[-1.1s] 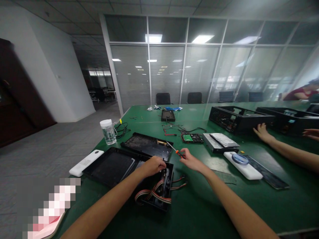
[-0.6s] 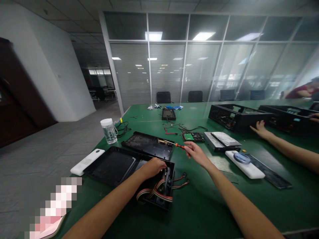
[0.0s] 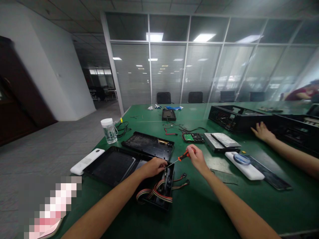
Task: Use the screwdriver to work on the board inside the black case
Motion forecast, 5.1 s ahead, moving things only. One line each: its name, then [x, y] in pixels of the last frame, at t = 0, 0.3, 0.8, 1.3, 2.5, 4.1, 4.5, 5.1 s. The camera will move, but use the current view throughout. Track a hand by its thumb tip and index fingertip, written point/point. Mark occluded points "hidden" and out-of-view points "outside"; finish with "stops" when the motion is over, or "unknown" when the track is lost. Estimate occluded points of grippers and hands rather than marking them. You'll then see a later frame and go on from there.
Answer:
orange-handled screwdriver: [179, 159] [178, 161] [175, 160] [168, 157] [172, 157] [176, 204] [179, 182] [183, 158]
black case panel with ribbon cables: [135, 173] [135, 173] [135, 173] [135, 173] [135, 173] [146, 169] [146, 140] [146, 142]
black case panel with small brown circuit board: [149, 145] [149, 145] [149, 145] [149, 145] [149, 145] [150, 140] [139, 159] [133, 170]
left hand: [164, 169]/[167, 169] [165, 170]/[167, 170] [164, 170]/[168, 170] [164, 170]/[167, 171] [164, 169]/[166, 171] [150, 153]/[150, 151] [139, 179]/[137, 181] [148, 180]/[149, 176]
right hand: [188, 148]/[187, 153] [185, 152]/[184, 155] [177, 152]/[182, 155] [164, 148]/[169, 147] [174, 147]/[176, 151] [178, 199]/[176, 198] [168, 162]/[160, 158] [181, 157]/[180, 156]

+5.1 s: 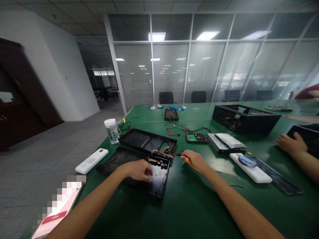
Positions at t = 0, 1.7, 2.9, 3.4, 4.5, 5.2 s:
orange-handled screwdriver: [185, 159] [180, 155] [177, 159] [167, 156] [195, 139] [168, 218]
right hand: [183, 158]/[182, 157] [182, 159]/[181, 157] [182, 154]/[182, 155] [160, 147]/[168, 147] [202, 143]/[200, 148] [164, 215]/[167, 204]

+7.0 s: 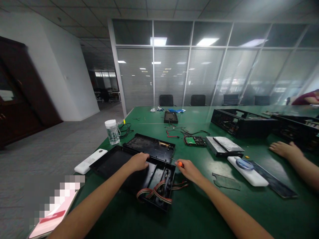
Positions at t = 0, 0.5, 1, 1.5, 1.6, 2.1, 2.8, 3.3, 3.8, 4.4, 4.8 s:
orange-handled screwdriver: [180, 164] [181, 164] [182, 163] [183, 163] [183, 163] [187, 152] [182, 156] [179, 165] [178, 165] [177, 165] [170, 160]
left hand: [148, 164]/[149, 160] [149, 160]/[152, 158] [149, 165]/[153, 163] [152, 160]/[152, 161] [158, 162]/[158, 162] [165, 168]/[167, 168] [166, 171]/[168, 172] [165, 171]/[168, 171] [166, 171]/[168, 171] [165, 171]/[168, 172] [164, 171]/[167, 174]
right hand: [177, 164]/[178, 169] [178, 165]/[181, 170] [179, 164]/[183, 170] [179, 164]/[183, 170] [179, 163]/[183, 169] [190, 159]/[188, 156] [189, 153]/[192, 156] [187, 157]/[188, 162] [184, 159]/[185, 162] [184, 158]/[185, 162] [170, 156]/[172, 154]

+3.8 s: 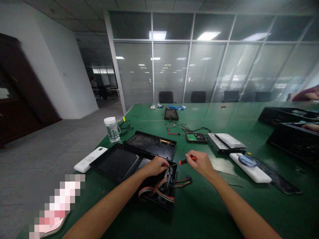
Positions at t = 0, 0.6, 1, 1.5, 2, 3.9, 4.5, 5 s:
orange-handled screwdriver: [180, 163] [180, 163] [173, 158] [171, 159] [188, 148] hidden [184, 155] [186, 153]
black case panel with ribbon cables: [138, 169] [138, 169] [138, 169] [138, 169] [138, 169] [144, 140] stops
black case panel with small brown circuit board: [151, 143] [151, 143] [151, 143] [151, 143] [151, 143] [138, 162] [134, 170] [133, 168]
left hand: [167, 168]/[170, 169] [167, 169]/[170, 169] [166, 169]/[169, 171] [166, 169]/[169, 171] [167, 168]/[169, 168] [138, 179]/[137, 180] [138, 187]/[141, 182] [158, 169]/[158, 168]
right hand: [187, 156]/[188, 160] [186, 156]/[187, 159] [173, 154]/[175, 152] [170, 153]/[177, 154] [195, 148]/[192, 152] [173, 163]/[166, 155] [183, 157]/[182, 152] [184, 154]/[184, 151]

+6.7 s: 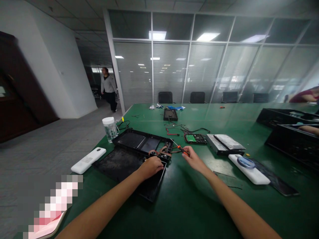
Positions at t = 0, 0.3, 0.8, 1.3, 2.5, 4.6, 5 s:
orange-handled screwdriver: [179, 147] [180, 159] [178, 162] [175, 162] [163, 157] [168, 181] [172, 172]
black case panel with ribbon cables: [143, 142] [143, 142] [143, 142] [143, 142] [143, 142] [147, 145] [145, 169]
black case panel with small brown circuit board: [131, 169] [131, 169] [131, 169] [131, 169] [131, 169] [146, 167] [148, 157]
left hand: [164, 169]/[162, 170] [162, 169]/[162, 171] [163, 171]/[162, 174] [161, 170]/[164, 162] [160, 171]/[164, 157] [148, 160]/[152, 157] [141, 191]/[146, 192]
right hand: [184, 154]/[183, 150] [187, 149]/[188, 154] [186, 153]/[185, 158] [183, 155]/[182, 159] [160, 148]/[165, 148] [173, 183]/[169, 178] unknown

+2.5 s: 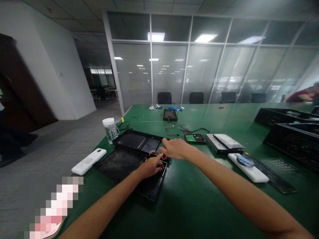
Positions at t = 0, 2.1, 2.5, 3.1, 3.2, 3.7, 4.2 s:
orange-handled screwdriver: [164, 157] [169, 180] [173, 172] [177, 161] stops
black case panel with ribbon cables: [143, 143] [148, 145] [147, 169] [138, 173] stops
black case panel with small brown circuit board: [132, 170] [147, 167] [149, 157] [152, 144] stops
left hand: [161, 170]/[165, 157] [149, 160]/[153, 157] [143, 190]/[148, 191] [145, 169]/[149, 166] [147, 160]/[148, 158] [147, 158]/[148, 160] [153, 162]/[154, 163]
right hand: [161, 148]/[166, 147] [174, 182]/[171, 178] unknown

